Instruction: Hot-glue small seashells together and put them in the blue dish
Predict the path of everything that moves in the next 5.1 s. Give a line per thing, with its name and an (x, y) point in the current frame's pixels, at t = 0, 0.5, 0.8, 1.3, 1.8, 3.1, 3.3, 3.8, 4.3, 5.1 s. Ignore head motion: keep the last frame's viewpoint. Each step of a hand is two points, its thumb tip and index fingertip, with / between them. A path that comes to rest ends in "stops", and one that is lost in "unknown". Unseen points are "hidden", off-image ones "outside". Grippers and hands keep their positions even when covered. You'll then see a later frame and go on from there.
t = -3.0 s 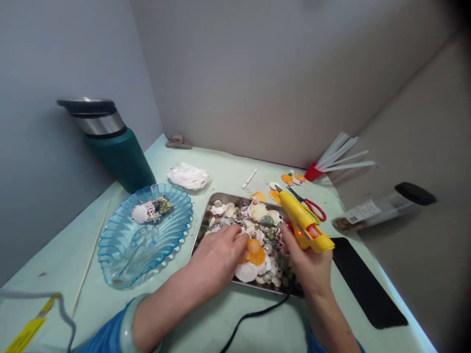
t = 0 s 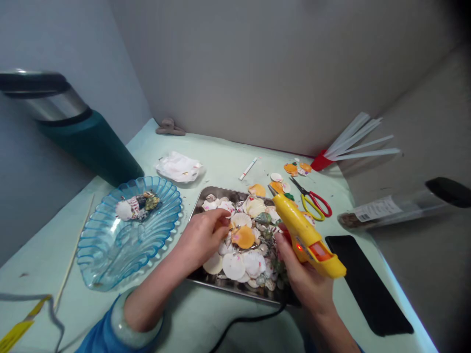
yellow hot glue gun: (307, 235) (300, 233) (298, 230) (290, 225) (291, 221) (296, 230) (306, 238) (303, 236) (300, 244) (282, 241)
small silver hair clip: hidden hidden hidden (238, 232) (250, 244) (250, 250) (249, 252) (244, 250) (241, 246) (238, 244)
orange scallop shell: (244, 236) (243, 237) (240, 226) (236, 218) stops
left hand: (224, 228)/(232, 219) (232, 257)/(230, 257) (228, 236)/(227, 242) (230, 231)/(225, 244) (244, 240)/(234, 255) (258, 252)/(251, 250) (256, 253)/(253, 256) (253, 257)/(246, 262) (246, 252)/(243, 250) (242, 248)/(243, 242)
right hand: (277, 238)/(281, 231) (274, 237)/(278, 231) (275, 234)/(279, 229) (269, 233)/(273, 225) (263, 233)/(268, 226) (263, 229)/(272, 225) (266, 235)/(276, 228) (263, 238)/(272, 228) (258, 242)/(269, 235) (246, 245)/(252, 239)

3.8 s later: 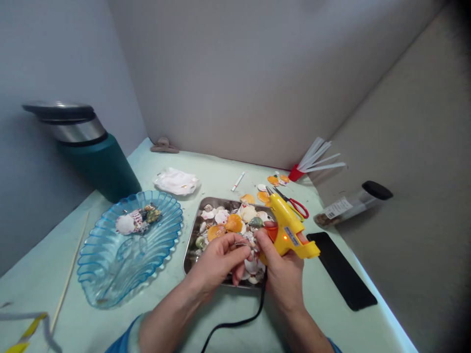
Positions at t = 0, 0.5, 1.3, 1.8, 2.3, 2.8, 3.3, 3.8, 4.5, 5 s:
yellow hot glue gun: (289, 227) (288, 234) (275, 233) (275, 238) (271, 212) (274, 222) (269, 225) (269, 225) (261, 241) (244, 247)
small silver hair clip: (247, 244) (243, 242) (241, 240) (241, 237) (237, 236) (235, 232) (241, 235) stops
left hand: (255, 246)/(249, 253) (249, 243)/(245, 246) (246, 241)/(244, 239) (245, 240)/(246, 237) (244, 239)/(242, 234) (235, 232)/(233, 226) (244, 236)/(238, 229) (248, 236)/(248, 232) (243, 235)/(235, 232) (242, 236)/(240, 236)
right hand: (260, 232)/(266, 225) (257, 236)/(264, 231) (248, 239)/(252, 235) (249, 238)/(252, 235) (251, 221)/(253, 214) (251, 230)/(253, 224) (246, 233)/(248, 226) (247, 235)/(249, 227) (268, 255)/(269, 236) (242, 242)/(238, 233)

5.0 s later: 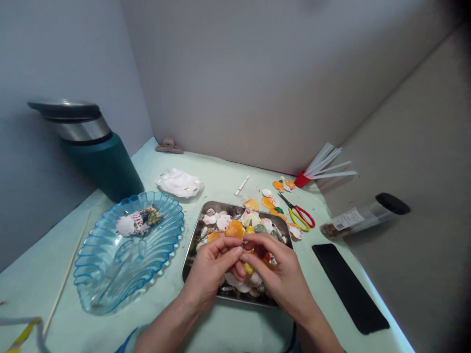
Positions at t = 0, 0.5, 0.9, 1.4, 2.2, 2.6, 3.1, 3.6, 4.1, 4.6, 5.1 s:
small silver hair clip: (244, 244) (238, 254) (236, 252) (238, 245) (243, 249) (247, 249) (246, 246) (245, 246) (242, 245) (245, 248) (247, 248)
left hand: (245, 247)/(243, 246) (239, 242)/(235, 238) (236, 241)/(233, 238) (238, 244)/(235, 240) (242, 245)/(246, 247) (252, 256)/(247, 250) (249, 252)/(246, 251) (247, 249)/(246, 250) (246, 251)/(245, 252) (247, 253)/(251, 253) (247, 252)/(246, 254)
right hand: (245, 253)/(241, 243) (243, 259)/(242, 262) (247, 260)/(232, 253) (243, 261)/(233, 263) (245, 250)/(247, 238) (249, 248)/(249, 247) (249, 248)/(249, 243) (249, 249)/(248, 248) (245, 249)/(245, 248) (253, 249)/(248, 243) (255, 250)/(254, 250)

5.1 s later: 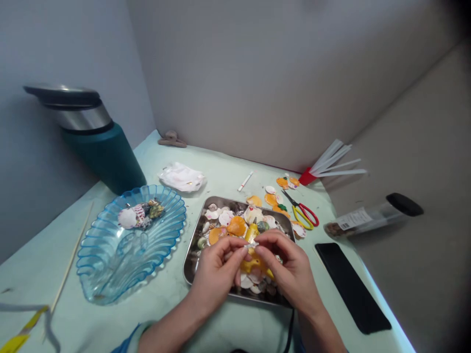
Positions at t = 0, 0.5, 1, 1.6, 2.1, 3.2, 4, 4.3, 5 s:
yellow hot glue gun: (251, 256) (251, 256) (251, 256) (256, 257) (295, 244) (281, 254) (279, 254) stops
small silver hair clip: (251, 245) (251, 246) (249, 249) (231, 236) (226, 229) (230, 227) stops
left hand: (250, 249)/(250, 251) (250, 249)/(249, 248) (252, 250)/(249, 251) (237, 236)/(232, 234) (230, 230)/(228, 225) (233, 230)/(232, 226) (233, 231)/(229, 227) stops
right hand: (259, 247)/(257, 247) (259, 248)/(256, 248) (257, 250)/(254, 252) (269, 274)/(271, 257) (306, 267)/(295, 249) (268, 266)/(272, 271) (267, 268)/(269, 270) stops

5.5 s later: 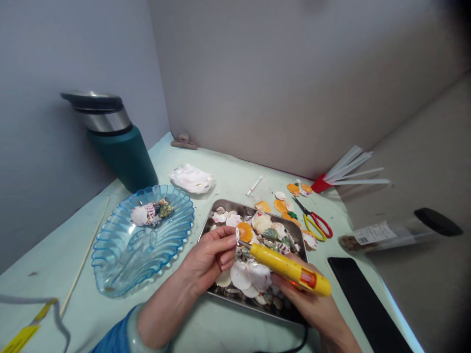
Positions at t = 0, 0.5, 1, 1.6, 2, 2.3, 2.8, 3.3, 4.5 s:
yellow hot glue gun: (287, 267) (287, 267) (290, 266) (289, 271) stops
right hand: (273, 275)/(275, 282) (273, 273)/(276, 282) (275, 274)/(278, 281) (274, 275)/(278, 283) (276, 275)/(277, 277) (277, 277)/(275, 277) (278, 274)/(274, 273) stops

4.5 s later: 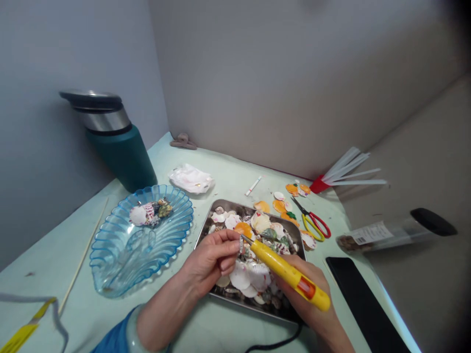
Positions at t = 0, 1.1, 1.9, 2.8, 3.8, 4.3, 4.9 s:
yellow hot glue gun: (288, 273) (290, 272) (289, 274) (289, 280) (291, 280) (292, 278) (301, 276)
right hand: (276, 274)/(274, 271) (278, 273)/(277, 269) (278, 275)/(276, 272) (278, 283)/(275, 278) (276, 280)/(274, 278) (279, 278)/(277, 277) (281, 270)/(280, 274)

